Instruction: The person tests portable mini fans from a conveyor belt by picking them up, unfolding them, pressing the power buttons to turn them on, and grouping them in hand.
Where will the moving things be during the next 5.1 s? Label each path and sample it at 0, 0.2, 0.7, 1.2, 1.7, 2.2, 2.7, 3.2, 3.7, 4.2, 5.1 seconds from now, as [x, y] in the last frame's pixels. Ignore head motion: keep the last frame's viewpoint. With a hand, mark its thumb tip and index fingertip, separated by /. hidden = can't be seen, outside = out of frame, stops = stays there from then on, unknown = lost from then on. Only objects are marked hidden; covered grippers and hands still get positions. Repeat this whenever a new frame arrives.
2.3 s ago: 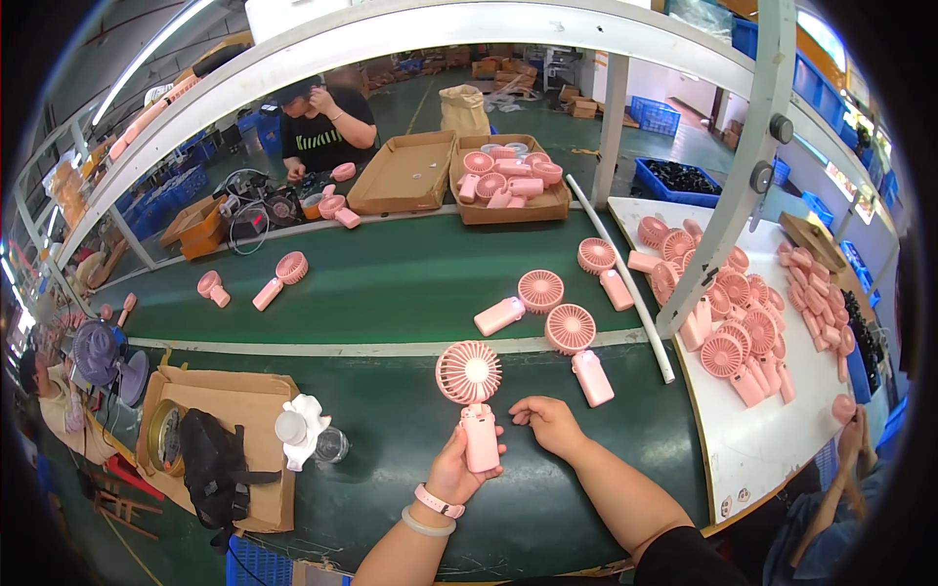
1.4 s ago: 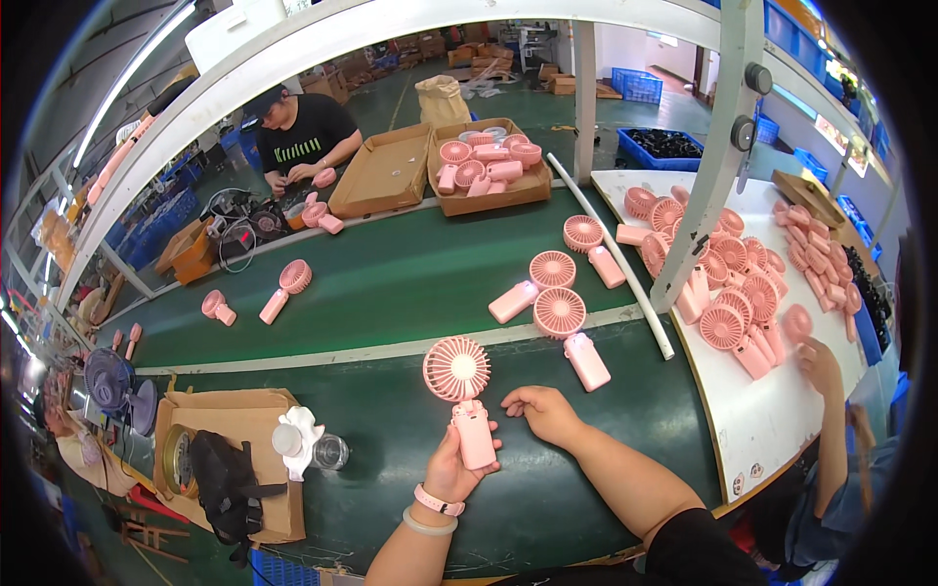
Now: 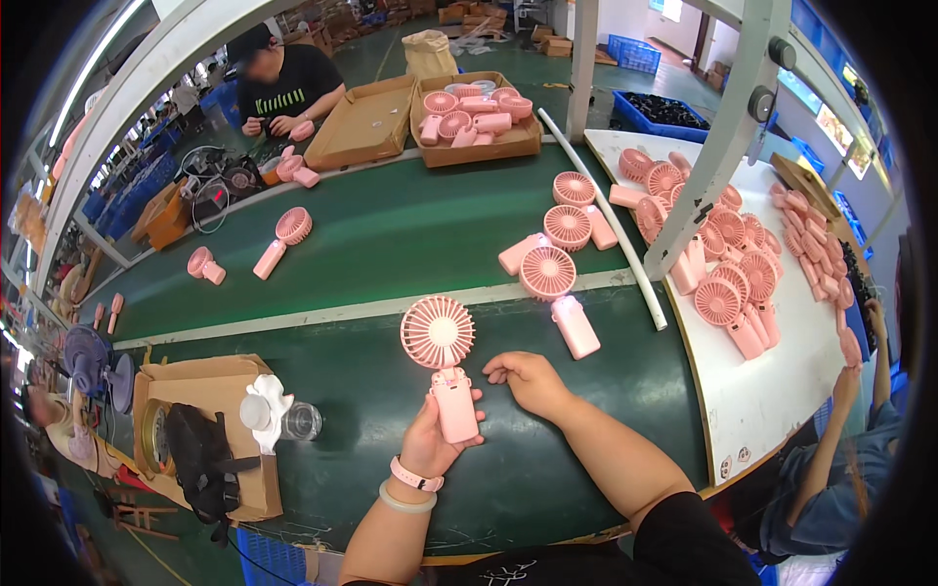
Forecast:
pink handheld mini fan: [446, 366] [446, 367] [449, 370] [446, 370] [450, 372] [446, 370] [447, 369] [447, 369] [443, 372] [441, 369] [422, 374]

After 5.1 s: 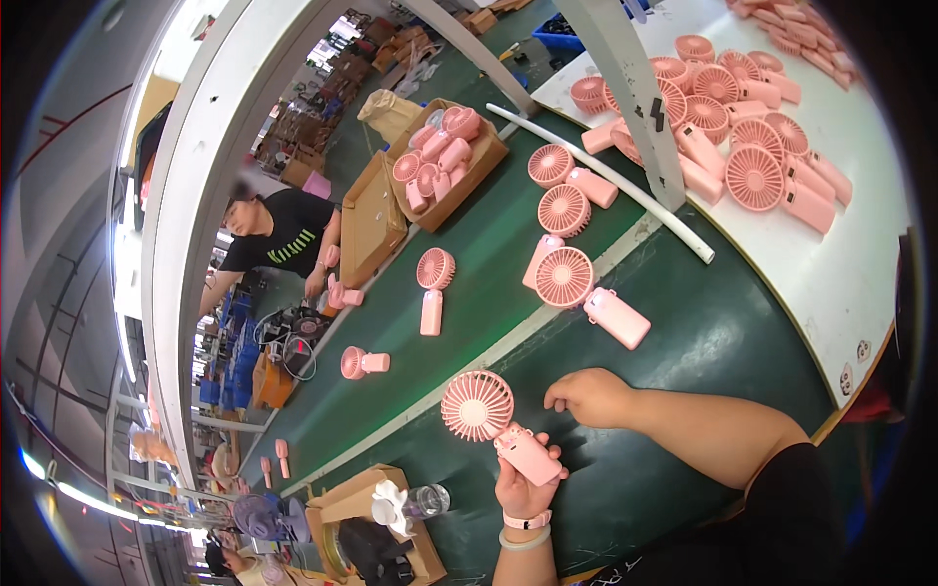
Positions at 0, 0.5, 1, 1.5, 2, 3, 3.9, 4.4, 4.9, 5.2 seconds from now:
pink handheld mini fan: [500, 428] [499, 428] [497, 428] [510, 428] [520, 426] [522, 407] [537, 398] stops
left hand: [493, 459]/[523, 430] [494, 458]/[519, 430] [493, 457]/[524, 430] [504, 455]/[537, 427] [514, 455]/[550, 427] [543, 441]/[528, 415] [592, 571]/outside [571, 555]/outside stops

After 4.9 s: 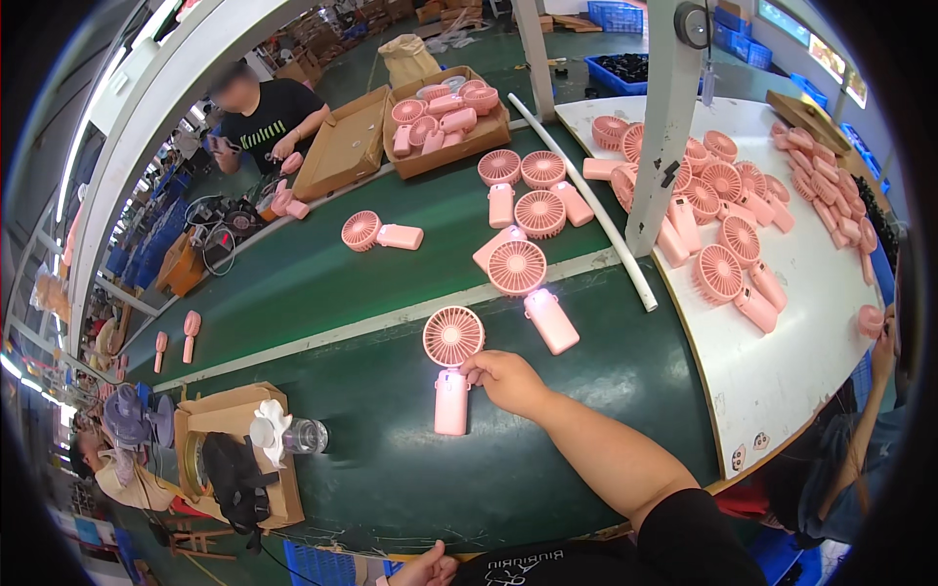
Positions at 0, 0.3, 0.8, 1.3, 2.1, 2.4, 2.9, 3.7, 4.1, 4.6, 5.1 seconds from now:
left hand: [438, 535]/[441, 575] [433, 533]/[440, 573] [301, 509]/[346, 558] outside outside outside outside [326, 438]/[358, 398] [336, 452]/[358, 425] [264, 533]/[275, 460] [260, 515]/[273, 448]

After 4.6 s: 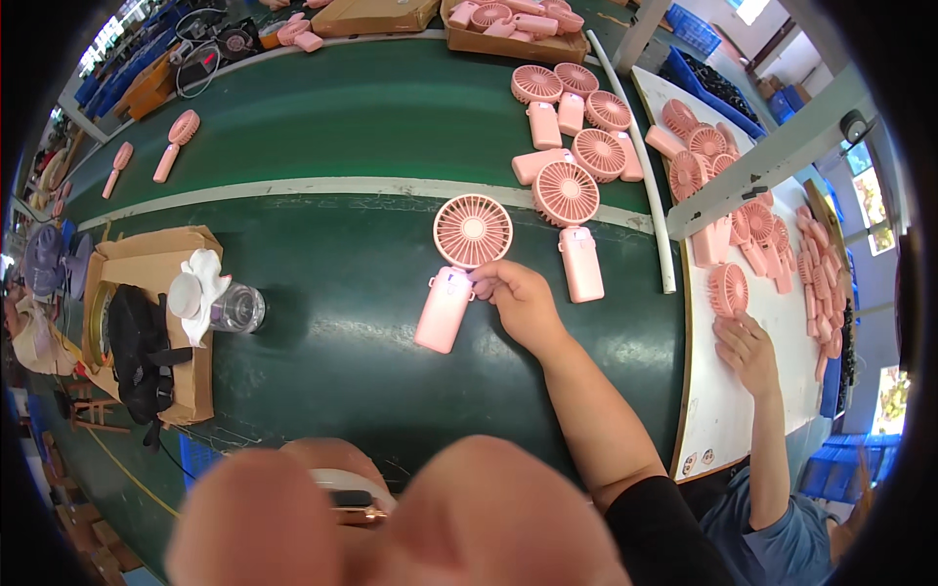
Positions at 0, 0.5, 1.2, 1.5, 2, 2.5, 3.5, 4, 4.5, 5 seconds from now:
pink handheld mini fan: [460, 270] [460, 270] [460, 270] [460, 270] [460, 270] [460, 270] [460, 270] [460, 267] [464, 212] [431, 204]
pink handheld mini fan: [573, 229] [573, 229] [573, 229] [573, 229] [573, 229] [573, 229] [573, 229] [573, 229] [573, 238] [604, 294]
left hand: outside/[471, 547] outside/[373, 453] outside/[174, 495] outside/[167, 529] [281, 271]/[340, 235] [280, 280]/[336, 249] [325, 310]/[353, 296] [465, 324]/[427, 268] [434, 247]/[475, 236] [413, 242]/[452, 224]
right hand: [494, 288]/[474, 278] [495, 287]/[474, 277] [497, 288]/[476, 278] [497, 287]/[476, 277] [495, 289]/[472, 278] [494, 287]/[473, 276] [490, 287]/[471, 278] [495, 284]/[479, 274] [568, 289]/[583, 241] [614, 228]/[616, 203]

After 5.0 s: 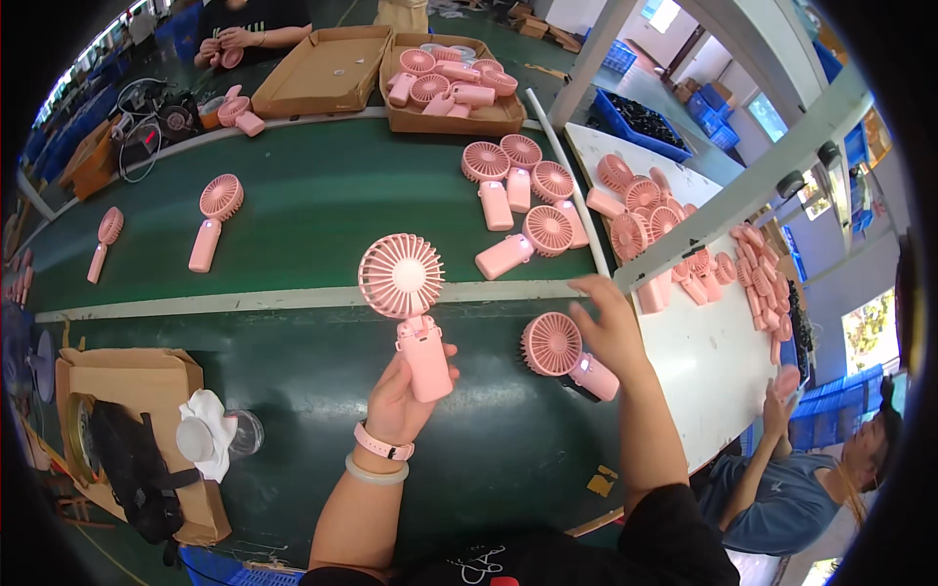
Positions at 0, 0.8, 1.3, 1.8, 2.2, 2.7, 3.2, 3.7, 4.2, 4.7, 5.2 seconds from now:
pink handheld mini fan: [412, 315] [411, 334] [410, 335] [403, 335] [388, 337] [383, 350] [385, 350] [388, 352] [376, 338] [395, 370] [395, 375]
pink handheld mini fan: [572, 359] [572, 359] [572, 359] [572, 359] [572, 359] [572, 359] [572, 359] [572, 359] [571, 361] [510, 333] [479, 337]
pink handheld mini fan: [491, 183] [457, 189] [476, 305] [471, 307] [464, 309] [461, 317] [457, 320] [457, 322] [416, 328] [436, 355] [430, 349]
left hand: [404, 357]/[432, 329] [432, 359]/[428, 330] [430, 363]/[426, 334] [425, 362]/[418, 333] [402, 364]/[404, 335] [369, 361]/[396, 342] [370, 358]/[398, 346] [372, 361]/[406, 349] [368, 334]/[408, 324] [380, 375]/[442, 359] [393, 385]/[435, 349]
right hand: [575, 308]/[575, 285] [489, 211]/[463, 210] [510, 349]/[469, 320] [506, 332]/[461, 324] [496, 318]/[452, 328] [459, 344]/[448, 319] [452, 350]/[444, 318] [453, 353]/[444, 322] [557, 391]/[587, 357] [550, 338]/[489, 345] [481, 367]/[473, 332]

